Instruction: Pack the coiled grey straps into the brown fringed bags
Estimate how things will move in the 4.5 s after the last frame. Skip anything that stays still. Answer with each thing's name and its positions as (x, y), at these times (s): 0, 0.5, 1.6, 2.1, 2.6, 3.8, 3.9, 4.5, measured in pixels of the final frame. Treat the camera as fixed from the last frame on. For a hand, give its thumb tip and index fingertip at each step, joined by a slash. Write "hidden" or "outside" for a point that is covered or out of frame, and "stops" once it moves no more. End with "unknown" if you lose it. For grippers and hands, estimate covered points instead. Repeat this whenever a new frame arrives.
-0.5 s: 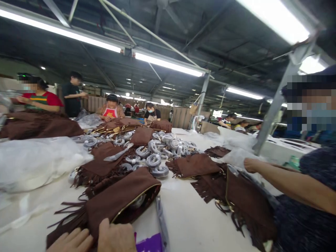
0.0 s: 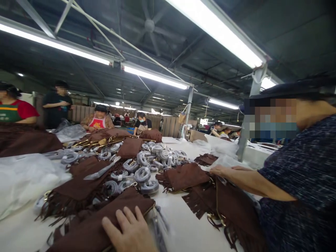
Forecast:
brown fringed bag: (102, 224) (164, 166) (170, 178) stops
brown fringed bag: (79, 189) (72, 194) (75, 215) (104, 209) (122, 204) (130, 209) (145, 211) (142, 211)
right hand: (117, 240)/(113, 214) (177, 162)/(169, 152) (152, 212)/(149, 217) (103, 201)/(109, 185) (135, 207)/(132, 207) (112, 194)/(109, 209) (110, 198)/(109, 217) (105, 209)/(104, 203)

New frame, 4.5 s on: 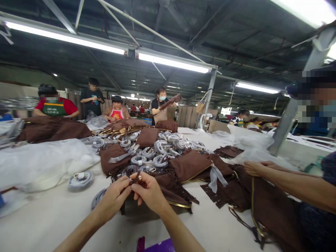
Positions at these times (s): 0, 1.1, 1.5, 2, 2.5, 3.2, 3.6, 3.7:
brown fringed bag: (163, 192) (167, 190) (142, 192) (135, 195) (133, 195) (129, 203) (119, 196) (119, 206)
left hand: (135, 185)/(136, 195) (132, 190)/(131, 192) (120, 187)/(119, 191) (115, 207)/(115, 212) (116, 189)/(117, 194) (108, 206)/(113, 210) (104, 215)/(109, 215) (99, 199)/(105, 201)
right hand: (132, 185)/(131, 181) (144, 184)/(143, 188) (168, 183)/(167, 187) (160, 211)/(159, 218) (152, 212)/(147, 184) (142, 232)/(135, 232) (148, 196)/(145, 201) (148, 196)/(145, 200)

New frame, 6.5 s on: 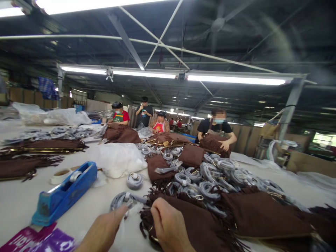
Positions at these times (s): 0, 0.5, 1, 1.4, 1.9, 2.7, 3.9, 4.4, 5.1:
brown fringed bag: (192, 225) (192, 225) (192, 225) (194, 229) (195, 225) (175, 211) stops
coiled grey strap: (122, 202) (122, 202) (122, 202) (122, 202) (122, 202) (123, 208) (153, 188) (149, 188) (152, 191)
white strip of plastic tag fasteners: (125, 212) (103, 218) stops
left hand: (118, 220)/(128, 219) (128, 223)/(136, 207) outside (158, 238)/(164, 235) (160, 214)/(161, 223) (138, 192)/(136, 193) (155, 188)/(156, 186) (147, 183)/(147, 191) (151, 187)/(153, 185)
right hand: (157, 206)/(155, 215) (198, 222)/(198, 233) outside outside outside (177, 223)/(178, 241) (155, 174)/(153, 180) (158, 187)/(158, 197) (168, 192)/(166, 200)

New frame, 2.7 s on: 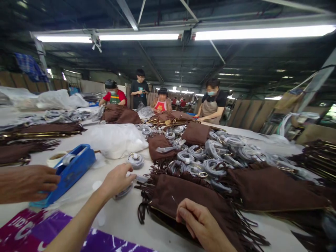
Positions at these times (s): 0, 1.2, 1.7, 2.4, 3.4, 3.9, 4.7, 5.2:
brown fringed bag: (184, 203) (184, 203) (184, 203) (184, 203) (184, 203) (184, 203) (195, 212) (197, 211)
coiled grey strap: (123, 189) (150, 171) (147, 170) (150, 172) (168, 181) outside outside outside
left hand: (135, 175)/(134, 175) (152, 172)/(154, 169) (144, 167)/(145, 175) (147, 171)/(151, 168) (167, 164)/(163, 177) (197, 199)/(193, 190) (165, 202)/(166, 205) (172, 198)/(179, 193)
right hand: (177, 207)/(179, 222) (150, 158)/(149, 164) (156, 171)/(156, 181) (167, 175)/(165, 184) (172, 176)/(169, 177) (296, 131)/(291, 136) (205, 232)/(207, 245) (192, 215)/(195, 227)

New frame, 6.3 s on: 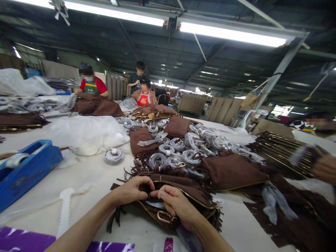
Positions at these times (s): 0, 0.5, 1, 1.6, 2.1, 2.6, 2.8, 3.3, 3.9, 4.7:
coiled grey strap: (189, 238) (202, 242) (215, 245) (192, 239) (179, 226) (176, 217) (177, 219) (177, 224) (184, 231) (188, 238)
left hand: (145, 198)/(153, 194) (145, 193)/(152, 183) (147, 195)/(152, 189) (150, 188)/(152, 195) (165, 196)/(160, 200) (164, 195)/(158, 199) (163, 196)/(158, 200) (164, 196)/(158, 199) (163, 192)/(161, 189) (158, 193)/(157, 201)
right hand: (157, 191)/(159, 199) (163, 204)/(163, 214) (160, 201)/(157, 210) (162, 191)/(160, 196) (173, 174)/(168, 182) (168, 182)/(164, 181) (165, 185)/(160, 183) (163, 187)/(159, 190) (165, 186)/(162, 190) (163, 189)/(161, 192)

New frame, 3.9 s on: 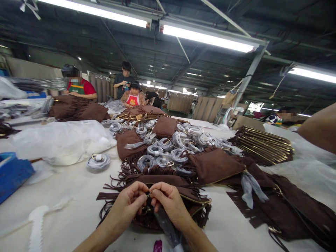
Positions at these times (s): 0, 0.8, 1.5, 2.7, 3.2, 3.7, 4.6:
coiled grey strap: (171, 233) (175, 239) (196, 237) (193, 235) hidden hidden hidden
left hand: (149, 195)/(148, 193) (145, 198)/(144, 206) (146, 196)/(144, 206) (142, 188)/(146, 193) (143, 195)/(149, 196) unknown
right hand: (151, 189)/(149, 193) (149, 192)/(148, 196) (149, 196)/(146, 206) outside (168, 211)/(165, 213) (224, 224)/(209, 221) (213, 235)/(213, 239)

